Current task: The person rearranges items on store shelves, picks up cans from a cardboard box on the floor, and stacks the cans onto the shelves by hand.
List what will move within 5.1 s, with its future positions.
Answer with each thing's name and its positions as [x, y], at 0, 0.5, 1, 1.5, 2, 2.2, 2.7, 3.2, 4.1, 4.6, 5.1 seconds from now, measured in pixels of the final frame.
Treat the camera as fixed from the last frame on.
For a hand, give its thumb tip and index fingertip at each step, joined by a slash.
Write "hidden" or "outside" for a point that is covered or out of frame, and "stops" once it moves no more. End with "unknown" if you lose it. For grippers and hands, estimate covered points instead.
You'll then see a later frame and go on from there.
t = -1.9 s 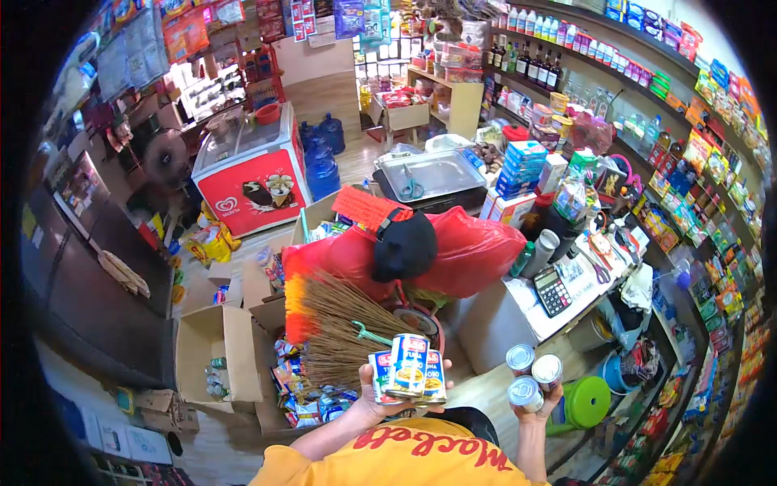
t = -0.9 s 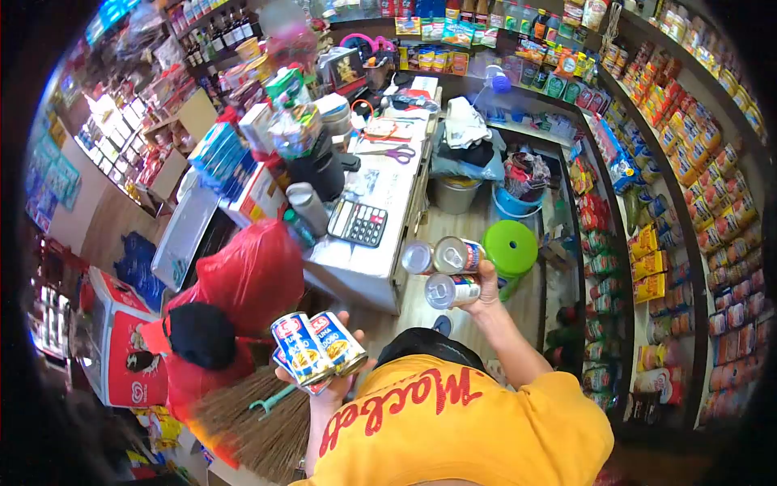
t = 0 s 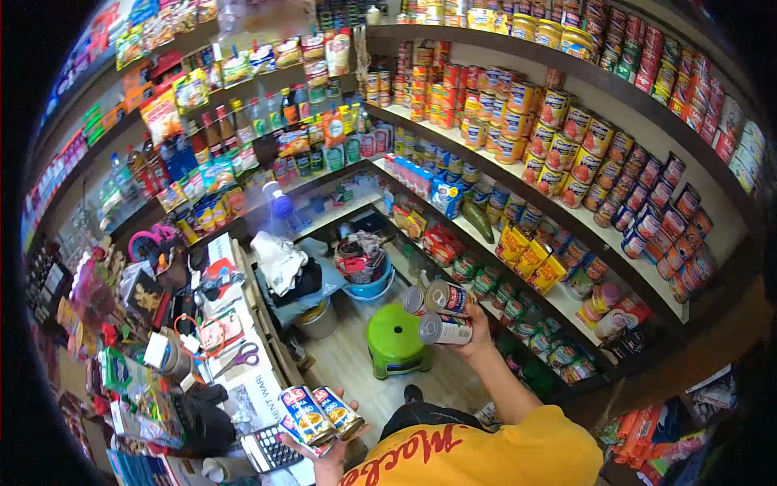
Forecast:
bunch of three 555 tuna cans: [439, 312] [452, 261] [465, 222] [515, 168] [640, 57] [644, 52] [620, 61] stops
blue 555 tuna adobo can: [307, 414] [343, 319] [346, 254] [345, 248] [398, 167] [442, 128] [524, 70] [554, 59] [650, 90] [647, 79] [647, 79]
blue 555 tuna adobo can: [338, 412] [371, 312] [371, 257] [365, 255] [418, 173] [460, 135] [538, 65] [540, 46] [548, 22] [560, 51] [612, 41]
green 555 tuna afritada can: [297, 435] [330, 338] [330, 268] [327, 261] [380, 177] [425, 132] [504, 67] [529, 63] [531, 28] [538, 49] [513, 17]
left hand: [279, 438]/[316, 392] [315, 334]/[358, 303] [314, 258]/[366, 249] [313, 237]/[365, 239] [369, 161]/[417, 171] [415, 119]/[461, 134] [500, 52]/[546, 96] [531, 55]/[561, 78] [530, 18]/[560, 45] [541, 36]/[566, 70] [511, 11]/[535, 28]
right hand: [469, 304]/[444, 296] [478, 255]/[460, 251] [491, 221]/[470, 213] [544, 168]/[537, 155] [655, 49]/[652, 50] [648, 38]/[649, 46] [612, 59]/[616, 58] [578, 37]/[600, 44] [646, 98]/[660, 94] [546, 60]/[572, 78] [603, 41]/[632, 47]

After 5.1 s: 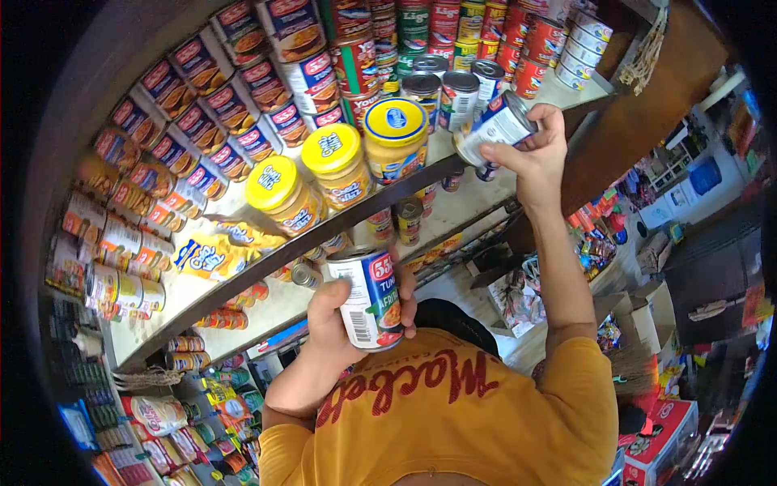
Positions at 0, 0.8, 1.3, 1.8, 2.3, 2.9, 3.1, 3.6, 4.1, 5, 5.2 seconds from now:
blue 555 tuna adobo can: [495, 130] [449, 122] [399, 126] [399, 126] [399, 126] [399, 126] [399, 126] hidden hidden hidden hidden
green 555 tuna afritada can: [368, 298] [303, 309] [324, 294] [284, 288] [252, 261] [160, 182] [217, 174] [249, 164] [193, 202] stops
green 555 tuna afritada can: [240, 33] [240, 33] [240, 33] [240, 33] [240, 33] [240, 33] [240, 33] [240, 33] [237, 46] [170, 140] [143, 146]
left hand: [334, 284]/[396, 254] [313, 340]/[321, 256] [339, 321]/[301, 273] [303, 306]/[292, 281] [265, 289]/[261, 256] [201, 188]/[194, 130] [239, 195]/[242, 144] [261, 181]/[273, 141] [191, 200]/[191, 148] [188, 168]/[140, 109] [153, 166]/[108, 141]
right hand: [484, 145]/[525, 116] [460, 119]/[466, 107] [357, 296]/[337, 230] [316, 320]/[263, 276] [305, 292]/[258, 266] [421, 154]/[429, 125] [429, 164]/[435, 140] [288, 70]/[253, 49] [225, 22]/[211, 4] [155, 159]/[142, 144] [216, 151]/[229, 128]

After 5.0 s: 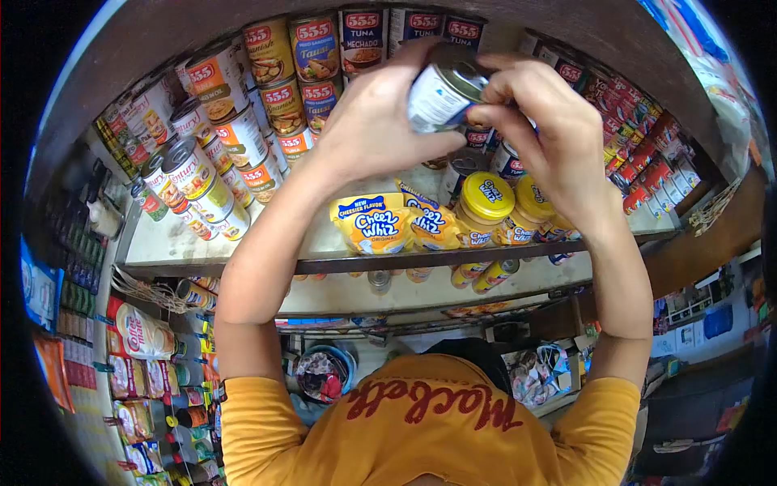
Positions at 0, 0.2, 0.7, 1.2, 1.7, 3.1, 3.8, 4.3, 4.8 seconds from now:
green 555 tuna afritada can: [443, 95] [387, 71] [339, 61] [340, 59] [334, 60] [341, 62] [347, 137] [358, 160] [382, 158]
red 555 tuna caldereta can: [487, 101] [487, 101] [486, 93] [483, 102] [445, 136] [399, 164] [399, 164] [399, 164] [414, 170]
red 555 tuna caldereta can: [473, 143] [473, 143] [473, 143] [473, 143] hidden [462, 151] [405, 123] [402, 111] [414, 111]
left hand: [450, 135]/[440, 42] [413, 102]/[370, 31] [389, 74]/[333, 25] [383, 72]/[338, 24] [382, 67]/[333, 15] [361, 73]/[356, 52] [368, 148]/[373, 130] [373, 185]/[385, 143] [390, 183]/[394, 146]
right hand: [482, 113]/[493, 91] [458, 136]/[467, 123] [481, 122]/[486, 108] [499, 83]/[490, 76] [477, 114]/[474, 106] [477, 128]/[473, 125] [432, 101]/[424, 97] [434, 146]/[429, 113] [424, 165]/[418, 141]

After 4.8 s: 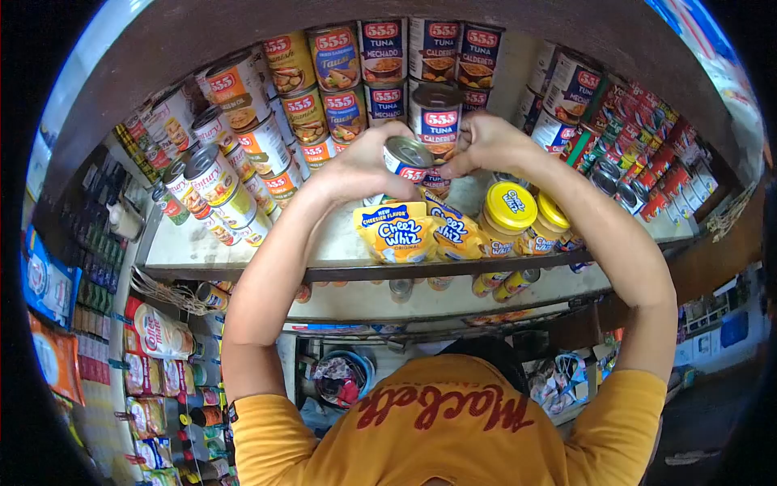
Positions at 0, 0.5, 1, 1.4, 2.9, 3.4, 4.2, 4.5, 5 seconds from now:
green 555 tuna afritada can: [404, 168] [409, 168] [411, 174] [398, 174] [371, 191] [379, 181] [369, 206] [369, 206] hidden
red 555 tuna caldereta can: [436, 180] [444, 177] [443, 178] [435, 181] [455, 179] [455, 179] [442, 168] [435, 168] [417, 180]
red 555 tuna caldereta can: [436, 120] [434, 120] [452, 124] [434, 124] [458, 134] [457, 133] [445, 107] [403, 85] [356, 111]
left hand: [413, 192]/[416, 155] [404, 196]/[415, 154] [408, 199]/[422, 158] [397, 202]/[413, 166] [358, 251]/[391, 196] [358, 238]/[403, 182] [447, 175]/[431, 117] [427, 148]/[413, 110] [367, 118]/[390, 121]
right hand: [446, 174]/[440, 150] [489, 181]/[489, 149] [459, 170]/[468, 155] [440, 171]/[442, 158] [466, 180]/[458, 163] [458, 185]/[452, 166] [451, 171]/[444, 161] [406, 143]/[412, 150] [397, 138]/[409, 123]

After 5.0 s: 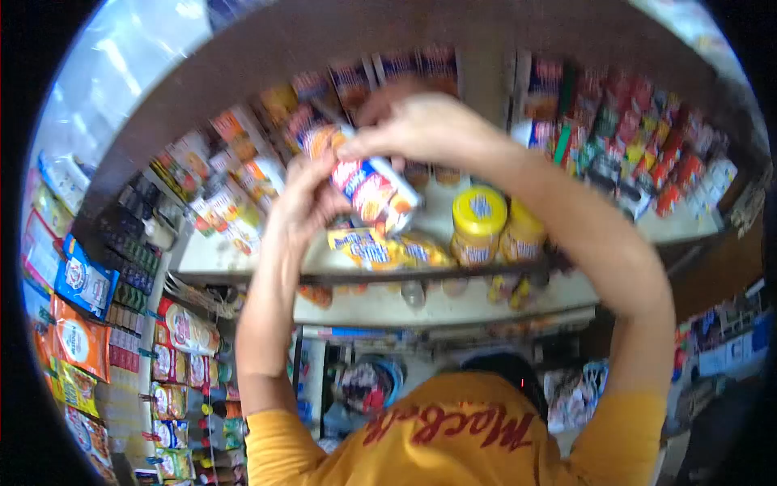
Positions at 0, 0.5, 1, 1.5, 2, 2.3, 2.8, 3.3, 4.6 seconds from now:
red 555 tuna caldereta can: [379, 194] [338, 171] [346, 187] [355, 188] [374, 237] [420, 283] [414, 253] [390, 229] [403, 184]
red 555 tuna caldereta can: [323, 140] [285, 144] [274, 158] [278, 156] [264, 168] [302, 198] [292, 179] [297, 170] [389, 131]
left hand: [327, 146]/[356, 144] [299, 148]/[331, 141] [304, 157]/[328, 147] [286, 154]/[320, 144] [314, 196]/[320, 172] [345, 235]/[351, 198] [335, 209]/[339, 179] [311, 180]/[333, 164] [409, 164]/[399, 144]
right hand: [342, 162]/[372, 143] [381, 209]/[369, 154] [397, 209]/[381, 168] [421, 209]/[409, 171] [433, 267]/[411, 218] [456, 299]/[430, 261] [464, 277]/[440, 264] [482, 264]/[456, 262] [501, 291]/[494, 286]

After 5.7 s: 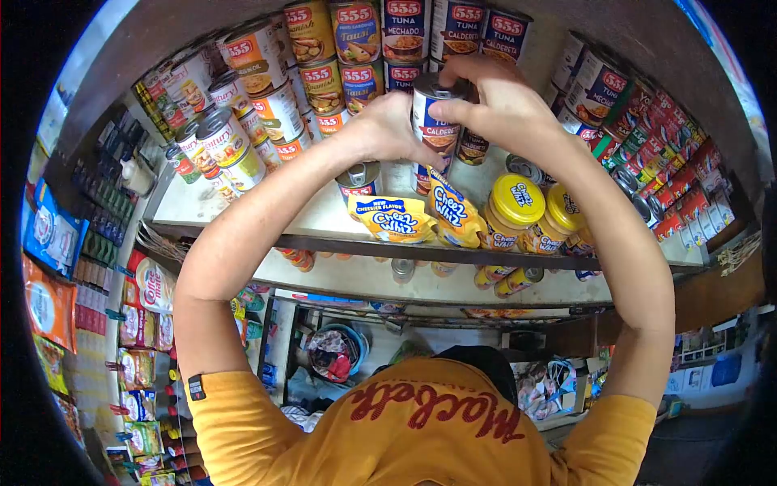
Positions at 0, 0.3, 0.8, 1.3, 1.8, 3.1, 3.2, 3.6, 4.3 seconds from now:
green 555 tuna afritada can: [523, 169] [523, 169] [521, 156] [516, 167] [505, 157] [518, 143] [518, 143] [518, 143] hidden
green 555 tuna afritada can: [358, 181] [358, 181] [358, 181] [358, 181] [358, 181] [292, 154] [284, 148] [474, 138] [531, 125]
left hand: [436, 166]/[437, 132] [434, 161]/[438, 132] [443, 160]/[444, 132] [446, 157]/[447, 130] [369, 119]/[370, 108] [278, 179]/[248, 139] [262, 174]/[237, 137] [464, 168]/[427, 125] [520, 136]/[513, 108]
right hand: [439, 103]/[445, 75] [504, 146]/[518, 137] [518, 136]/[531, 115] [497, 150]/[510, 135] [524, 142]/[512, 132] [664, 179]/[654, 158] [692, 205]/[687, 188] [647, 233]/[658, 209] [652, 224]/[659, 218]

